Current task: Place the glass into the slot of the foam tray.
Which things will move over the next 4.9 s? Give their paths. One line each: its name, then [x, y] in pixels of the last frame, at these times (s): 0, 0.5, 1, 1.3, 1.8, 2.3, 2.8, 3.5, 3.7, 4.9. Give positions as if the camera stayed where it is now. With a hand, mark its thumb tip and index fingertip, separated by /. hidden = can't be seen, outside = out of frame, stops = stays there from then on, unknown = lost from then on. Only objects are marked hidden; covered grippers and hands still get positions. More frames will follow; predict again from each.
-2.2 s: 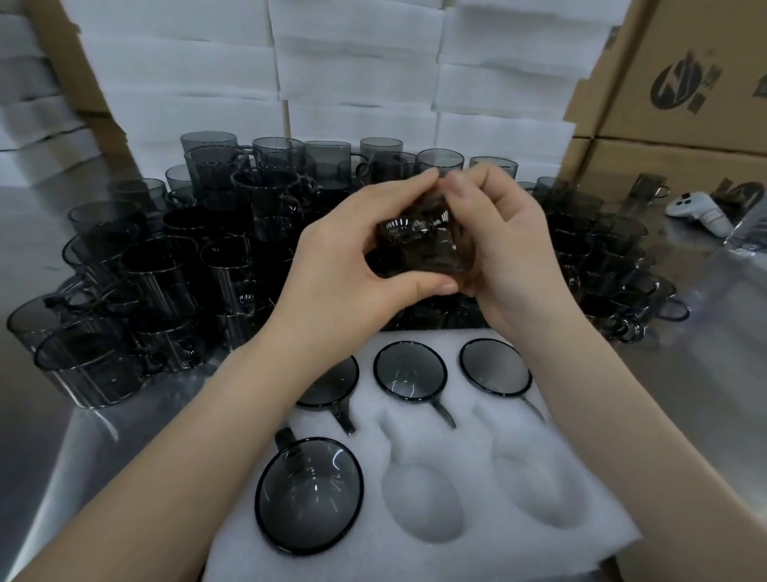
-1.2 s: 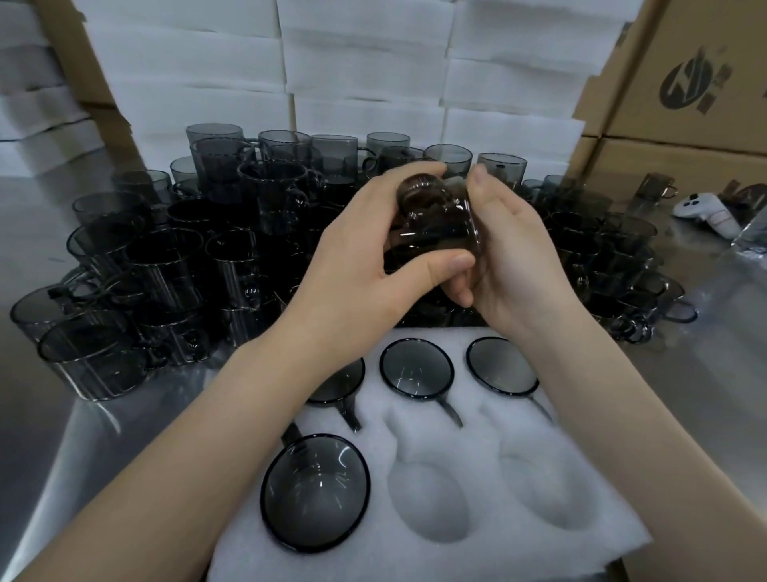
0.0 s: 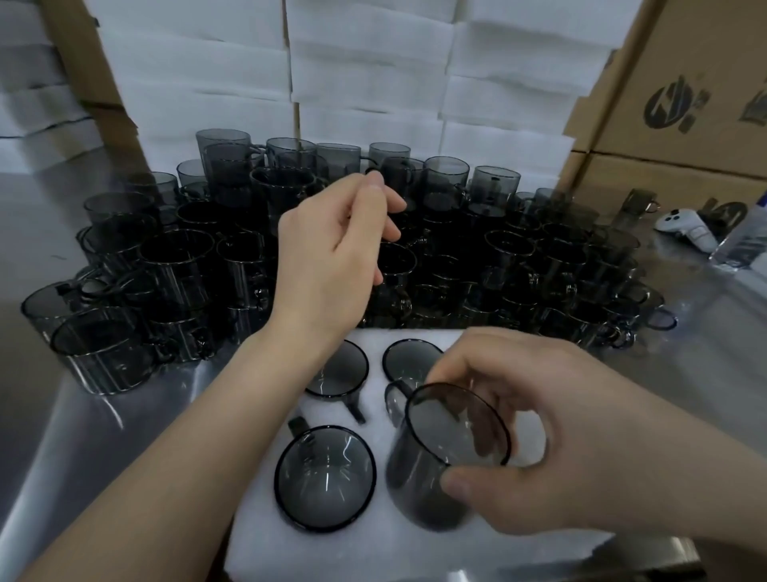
smoky glass mug: [443, 456] [437, 463] [431, 469] [441, 471] stops
smoky glass mug: [508, 257] [508, 257] [508, 257] [507, 249] [456, 213] [411, 217] [421, 217] [427, 225] [406, 188] [428, 212]
left hand: [364, 176]/[405, 208] [381, 189]/[414, 225] [398, 202]/[424, 242] [421, 221]/[433, 261] [455, 265]/[431, 174] [422, 240]/[396, 162] [438, 252]/[413, 169] [445, 261]/[424, 181] [442, 223]/[398, 155] [443, 257]/[425, 173]

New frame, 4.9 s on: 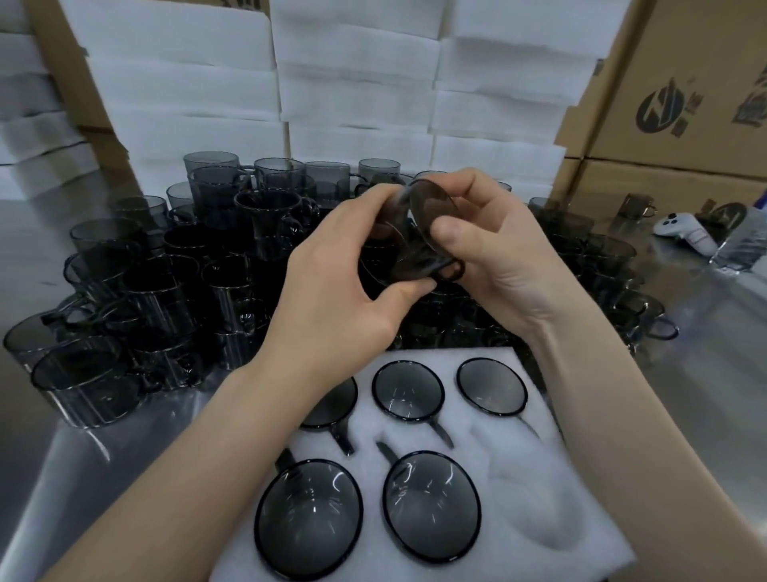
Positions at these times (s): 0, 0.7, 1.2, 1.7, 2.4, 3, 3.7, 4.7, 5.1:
smoky glass mug: [411, 234] [405, 215] [384, 190] [380, 201] [391, 197] [418, 226] [410, 229] [425, 234] [441, 245]
left hand: [430, 278]/[409, 193] [423, 253]/[381, 172] [402, 220]/[367, 173] [396, 203]/[389, 208] [389, 204]/[361, 141] [414, 270]/[410, 178] [428, 273]/[407, 177] [432, 284]/[426, 185] [437, 298]/[453, 216]
right hand: [420, 236]/[423, 193] [448, 171]/[405, 234] [452, 181]/[433, 232] [460, 175]/[433, 229] [423, 191]/[389, 176] [451, 184]/[410, 181] [442, 181]/[389, 205] [444, 180]/[387, 196] [420, 212]/[399, 214]

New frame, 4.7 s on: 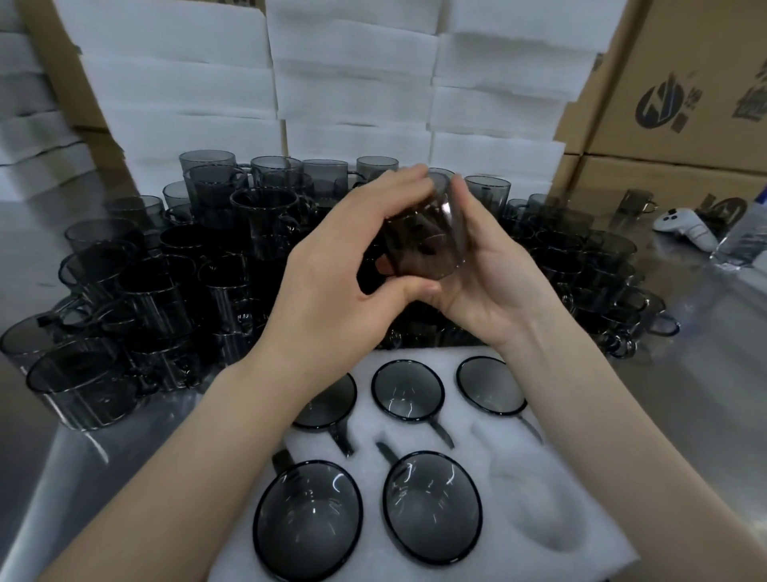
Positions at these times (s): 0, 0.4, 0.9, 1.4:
smoky glass mug: [423, 232] [440, 243] [533, 398] [525, 472]
left hand: [431, 283]/[424, 182] [436, 296]/[452, 213] [397, 230]/[407, 215] [396, 239]/[413, 244]
right hand: [442, 176]/[385, 193] [418, 209]/[397, 211] [515, 401]/[483, 307] [447, 445]/[483, 440]

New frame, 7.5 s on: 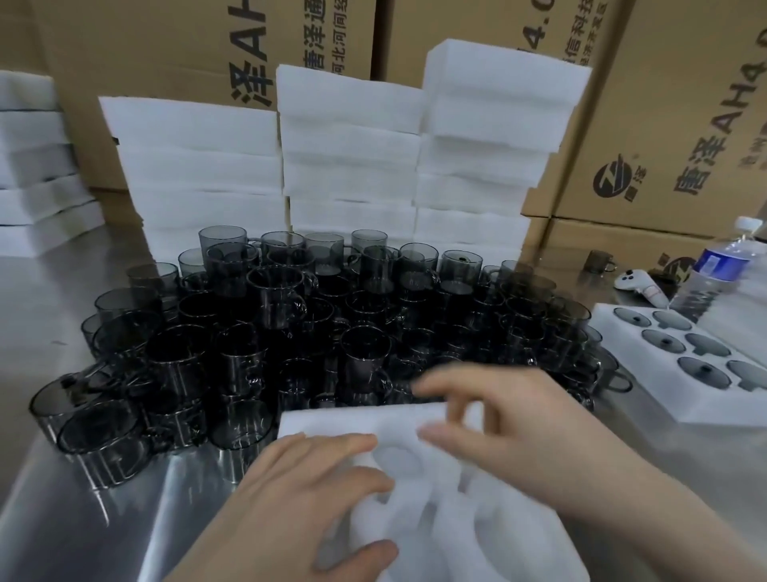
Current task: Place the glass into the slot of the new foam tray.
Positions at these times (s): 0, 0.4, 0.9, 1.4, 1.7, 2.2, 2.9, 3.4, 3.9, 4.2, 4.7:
white foam tray with six slots: [425, 504] [426, 495] [411, 512] stops
smoky glass mug: [363, 358] [372, 353] [385, 327] [389, 342] [378, 326] [391, 343] [381, 316] [389, 335] [392, 333] [390, 338] [392, 343]
left hand: [394, 562]/[397, 518] [405, 468]/[410, 409] [401, 349]/[378, 280] [403, 365]/[390, 296] [407, 353]/[379, 280] [406, 368]/[395, 297] [406, 346]/[371, 291] [403, 365]/[383, 311] [414, 369]/[393, 304] [415, 366]/[397, 317] [389, 369]/[393, 295]
right hand: [414, 444]/[395, 390] [357, 362]/[371, 347] [385, 334]/[380, 293] [377, 310]/[395, 320] [401, 302]/[387, 303] [381, 320]/[403, 315] [405, 305]/[370, 293] [403, 330]/[386, 304] [410, 311]/[390, 301] [391, 344]/[385, 311] [402, 301]/[397, 317]

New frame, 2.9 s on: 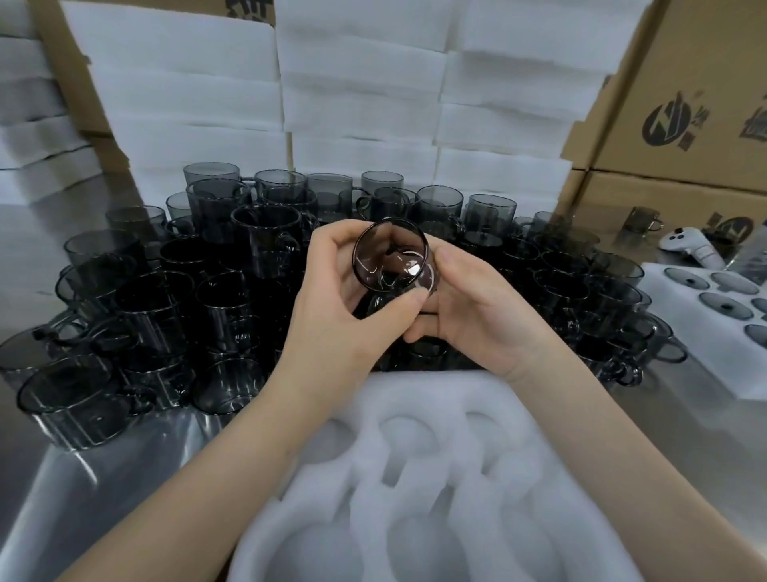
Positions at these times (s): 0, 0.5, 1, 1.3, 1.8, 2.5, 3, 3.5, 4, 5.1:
smoky glass mug: [393, 260] [402, 284] [406, 283] [404, 289] [406, 295] [408, 281] [408, 283] [409, 291] [424, 306] [440, 336]
left hand: [424, 298]/[381, 230] [419, 323]/[396, 256] [432, 327]/[409, 249] [434, 324]/[412, 266] [402, 328]/[409, 239] [409, 320]/[395, 228] [439, 319]/[417, 249] [430, 334]/[411, 212] [425, 329]/[449, 231] [425, 327]/[460, 271]
right hand: [423, 251]/[380, 237] [420, 278]/[399, 249] [429, 257]/[405, 245] [405, 296]/[399, 258] [420, 245]/[412, 265] [375, 306]/[382, 226] [434, 231]/[398, 214] [417, 233]/[369, 257] [426, 236]/[370, 267] [415, 270]/[391, 263]

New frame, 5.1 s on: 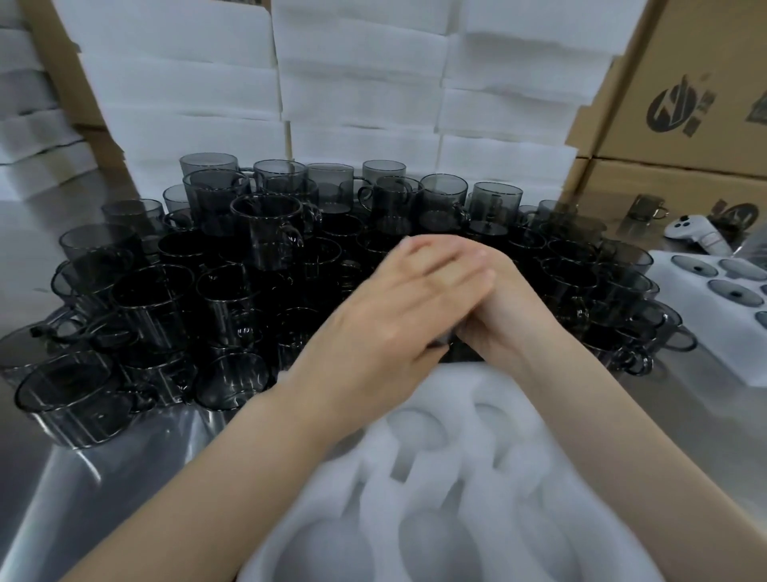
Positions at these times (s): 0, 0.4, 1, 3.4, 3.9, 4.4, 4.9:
smoky glass mug: [448, 326] [426, 293] [421, 296] [331, 400] [331, 405] [331, 402] [327, 397]
left hand: [432, 317]/[468, 259] [409, 316]/[428, 224] [401, 325]/[440, 247] unknown
right hand: [420, 260]/[395, 253] [423, 252]/[398, 236] [436, 227]/[463, 280] [287, 411]/[277, 350] [300, 419]/[264, 361] [322, 402]/[300, 342] [287, 411]/[301, 346]

